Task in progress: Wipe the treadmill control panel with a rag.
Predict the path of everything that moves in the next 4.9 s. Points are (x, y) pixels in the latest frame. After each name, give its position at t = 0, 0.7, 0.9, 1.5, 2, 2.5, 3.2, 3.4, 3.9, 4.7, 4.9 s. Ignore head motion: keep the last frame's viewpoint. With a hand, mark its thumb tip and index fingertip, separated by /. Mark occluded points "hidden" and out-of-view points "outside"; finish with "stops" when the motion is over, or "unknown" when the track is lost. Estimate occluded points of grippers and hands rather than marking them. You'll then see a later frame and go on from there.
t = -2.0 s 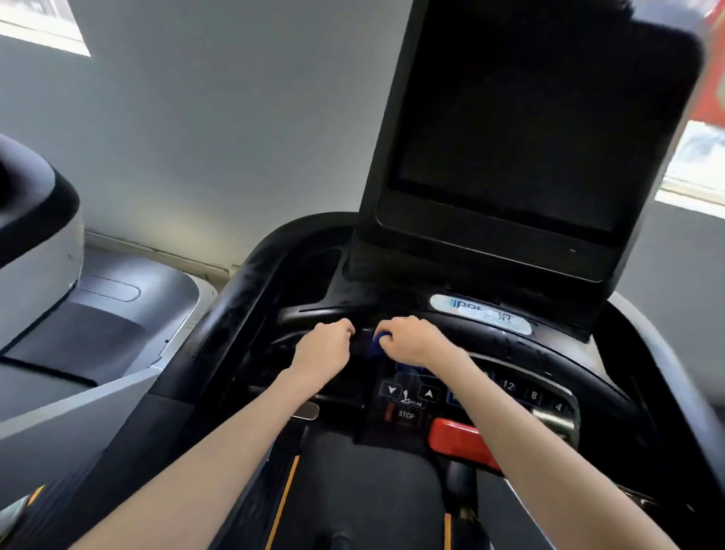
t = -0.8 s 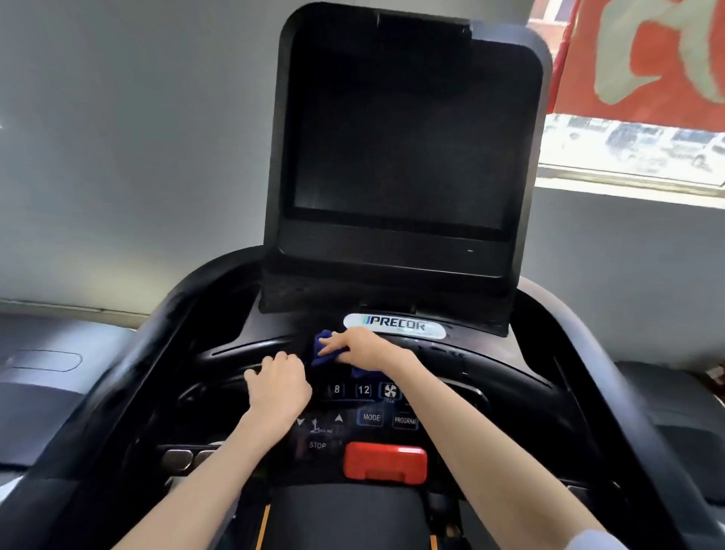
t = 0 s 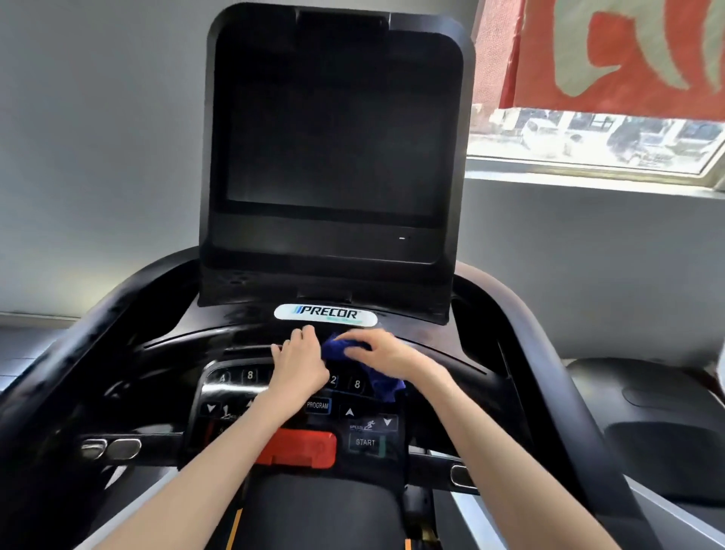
blue rag: (360, 363) (413, 350) (393, 330) (428, 359) (437, 408) (446, 417) (453, 367) (485, 382) (492, 385) (482, 376) (474, 368)
left hand: (317, 358)/(309, 334) (336, 353)/(332, 346) (334, 353)/(329, 346) (336, 352)/(330, 345) (335, 351)/(331, 344) (337, 351)/(331, 345) (336, 350)/(331, 344) (336, 350)/(331, 345) stops
right hand: (347, 349)/(335, 341) (408, 379)/(402, 342) (408, 335)/(386, 318) (425, 384)/(411, 361) (442, 436)/(417, 433) (439, 456)/(417, 453) (465, 383)/(452, 364) (492, 399)/(484, 375) (504, 412)/(492, 374) (498, 400)/(479, 372) (488, 389)/(469, 362)

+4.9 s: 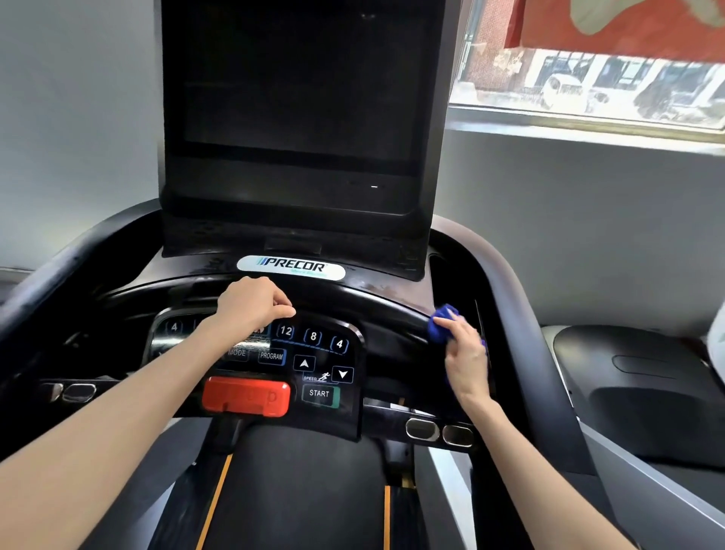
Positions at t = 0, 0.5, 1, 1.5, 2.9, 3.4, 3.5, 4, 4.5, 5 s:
blue rag: (444, 324) (408, 333) (444, 361) (465, 365) (375, 399) (368, 382) (370, 371) (359, 439) (255, 444) (151, 443)
left hand: (294, 306)/(290, 302) (292, 306)/(291, 303) (292, 305)/(291, 301) (293, 304)/(290, 300) (293, 304)/(292, 302) (290, 304)/(291, 298) (289, 306)/(291, 295) (182, 359)/(204, 328) (84, 399)/(116, 364) (76, 404)/(108, 375)
right hand: (456, 346)/(439, 319) (419, 352)/(388, 347) (446, 410)/(439, 417) (467, 395)/(462, 405) (381, 387)/(369, 388) (379, 378)/(369, 371) (376, 367)/(373, 358) (360, 436)/(378, 420) (280, 434)/(300, 435) (175, 428)/(188, 424)

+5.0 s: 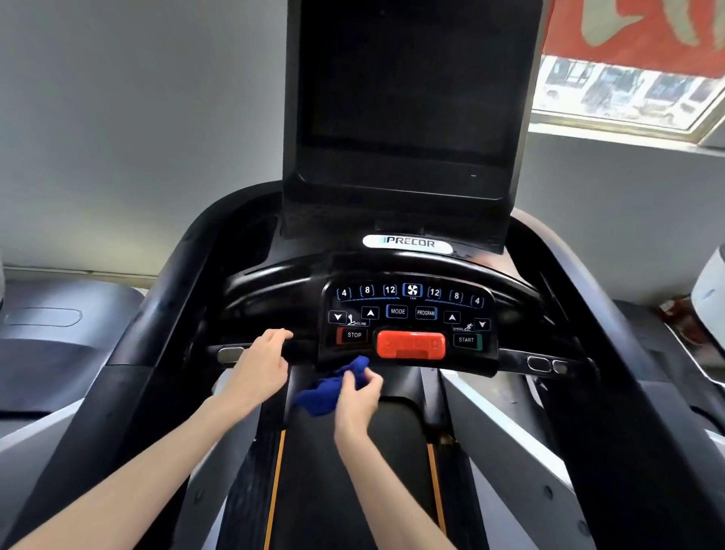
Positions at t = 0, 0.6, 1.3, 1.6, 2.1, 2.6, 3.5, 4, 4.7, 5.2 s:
blue rag: (333, 389) (344, 386) (292, 405) (294, 421) outside outside hidden hidden outside outside
left hand: (275, 359)/(289, 336) (249, 362)/(262, 338) (289, 379)/(298, 369) (287, 416)/(293, 381) outside/(271, 527) outside unknown
right hand: (350, 376)/(359, 372) (356, 373)/(366, 369) (302, 388)/(301, 374) (293, 395)/(289, 393) (292, 532)/(256, 517) outside unknown

